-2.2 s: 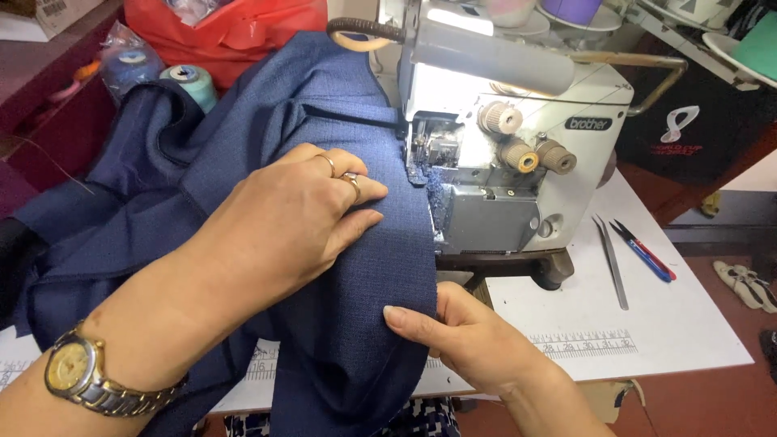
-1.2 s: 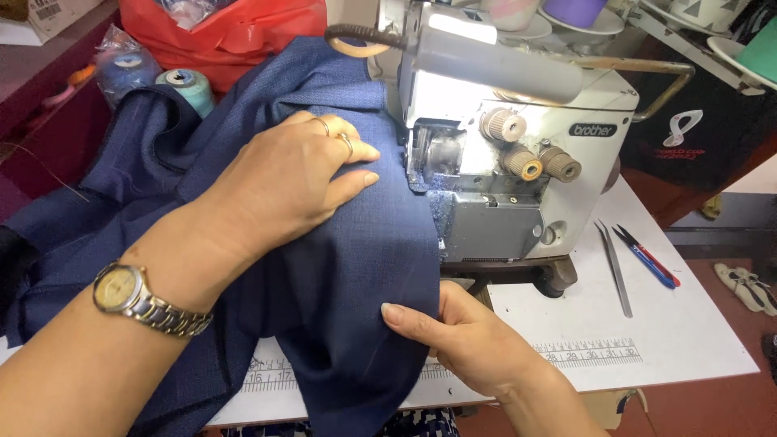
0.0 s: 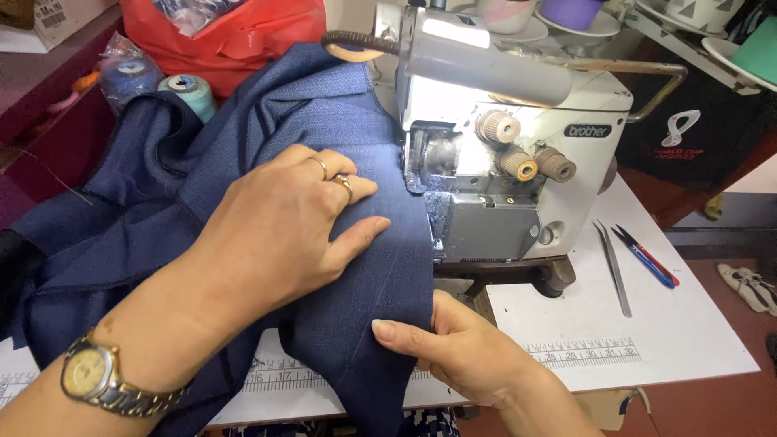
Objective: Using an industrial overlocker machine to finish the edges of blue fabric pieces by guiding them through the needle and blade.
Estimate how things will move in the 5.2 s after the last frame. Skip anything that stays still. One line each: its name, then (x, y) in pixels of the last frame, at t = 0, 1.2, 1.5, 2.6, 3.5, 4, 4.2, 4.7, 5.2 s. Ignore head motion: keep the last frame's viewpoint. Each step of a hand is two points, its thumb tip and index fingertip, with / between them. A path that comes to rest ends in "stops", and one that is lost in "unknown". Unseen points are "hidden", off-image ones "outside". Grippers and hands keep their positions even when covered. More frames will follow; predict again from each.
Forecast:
large blue fabric panel: (291, 152) (299, 229) (267, 165) (248, 159) (266, 173) (265, 180) (264, 175) (263, 158) (260, 144)
left hand: (384, 226)/(371, 186) (380, 174)/(345, 149) (392, 240)/(376, 198) (380, 187)/(368, 155) (386, 235)/(393, 210) (372, 270)/(403, 239) (366, 283)/(402, 245) (355, 248)/(397, 228) (353, 223)/(384, 213)
right hand: (380, 329)/(360, 310) (386, 302)/(361, 301) (385, 316)/(372, 328) (400, 295)/(426, 316) (421, 271)/(418, 220) (435, 256)/(434, 236) (430, 266)/(413, 227) (426, 274)/(411, 217) (412, 270)/(403, 211)

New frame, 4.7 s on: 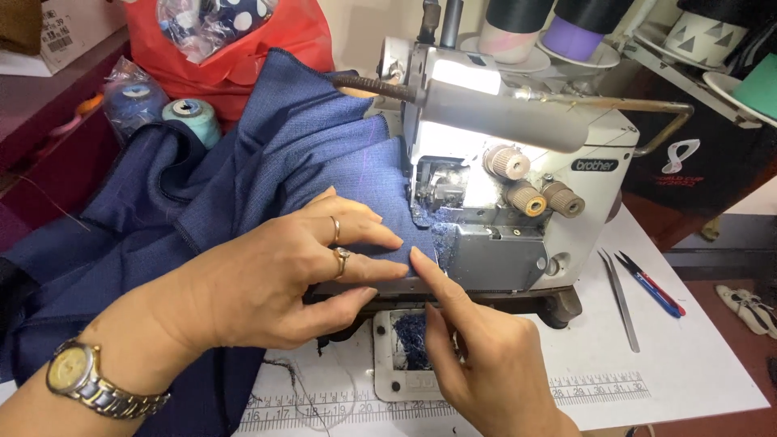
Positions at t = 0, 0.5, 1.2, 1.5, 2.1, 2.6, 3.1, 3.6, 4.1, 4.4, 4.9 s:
large blue fabric panel: (267, 182) (264, 168) (242, 169) (285, 187) (285, 187) (264, 208) (218, 214) (170, 233) stops
narrow blue fabric strip: hidden hidden hidden hidden outside outside outside outside (387, 372) (370, 362) (332, 333)
left hand: (367, 293)/(411, 274) (364, 265)/(397, 255) (343, 176)/(336, 183) (161, 263)/(165, 229) outside/(4, 403) (66, 378)/(43, 377) outside (153, 338)/(154, 303) (372, 258)/(373, 220) (355, 229)/(362, 207) (334, 144)/(339, 133)
right hand: (437, 315)/(422, 258) (422, 310)/(415, 251) (415, 313)/(410, 248) (384, 321)/(379, 252) outside (130, 310)/(138, 295) (41, 339)/(43, 293) (202, 422)/(215, 320) (415, 363)/(410, 299) (398, 359)/(392, 298) (366, 360)/(349, 327)

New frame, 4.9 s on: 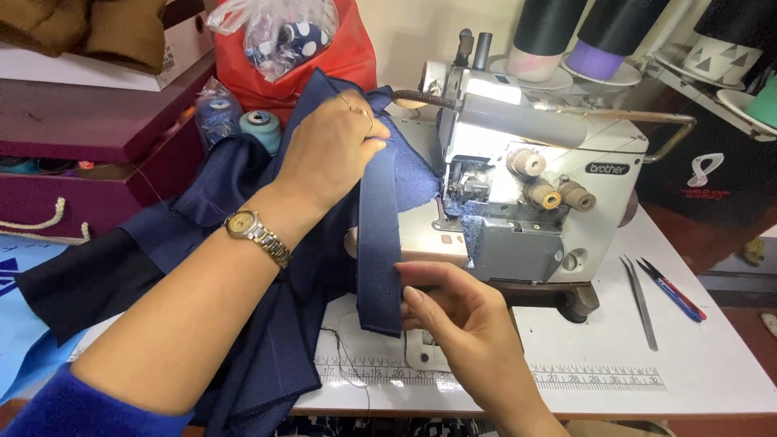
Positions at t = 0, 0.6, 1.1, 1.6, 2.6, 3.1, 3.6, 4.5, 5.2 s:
narrow blue fabric strip: (380, 279) (426, 192) (449, 280) (447, 294) (445, 285) (437, 297) (440, 302) (443, 280) (448, 265)
left hand: (383, 141)/(387, 133) (418, 180)/(425, 170) (451, 225)/(466, 223) (453, 244)/(431, 245) (452, 248)/(448, 243) (441, 260)/(438, 254) (437, 263)/(444, 250) (444, 271)/(452, 248) (444, 268)/(452, 246)
right hand: (407, 293)/(394, 274) (421, 271)/(429, 230) (459, 280)/(436, 268) (454, 286)/(435, 284) (452, 281)/(433, 294) (446, 294)/(430, 307) (447, 293)/(427, 306) (447, 290)/(428, 301) (440, 289)/(414, 294)

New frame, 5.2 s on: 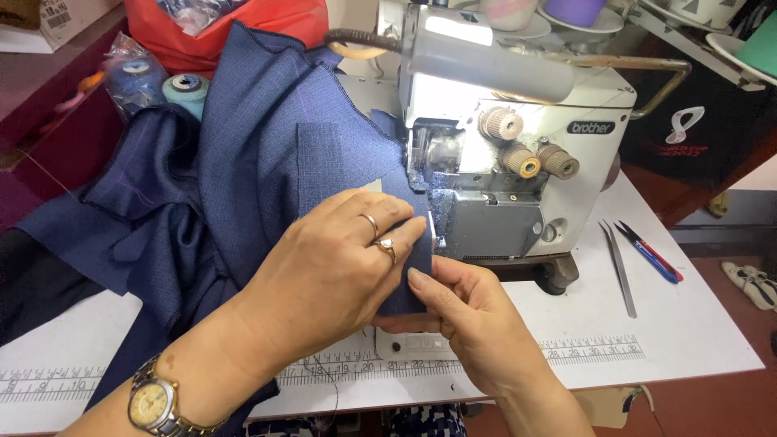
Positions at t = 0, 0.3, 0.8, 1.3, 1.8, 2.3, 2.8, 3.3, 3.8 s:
narrow blue fabric strip: (416, 249) (418, 241) (411, 200) (393, 164) (385, 105) stops
narrow blue fabric strip: (319, 166) (319, 166) (319, 166) (319, 166) (319, 166) (323, 207) (422, 261) (417, 266) (414, 257)
left hand: (412, 252)/(422, 224) (410, 252)/(421, 222) (413, 255)/(420, 223) (412, 244)/(405, 230) (322, 153)/(320, 158) (327, 137)/(317, 136) (415, 219)/(414, 192) (408, 239)/(414, 219) (414, 215)/(400, 219)

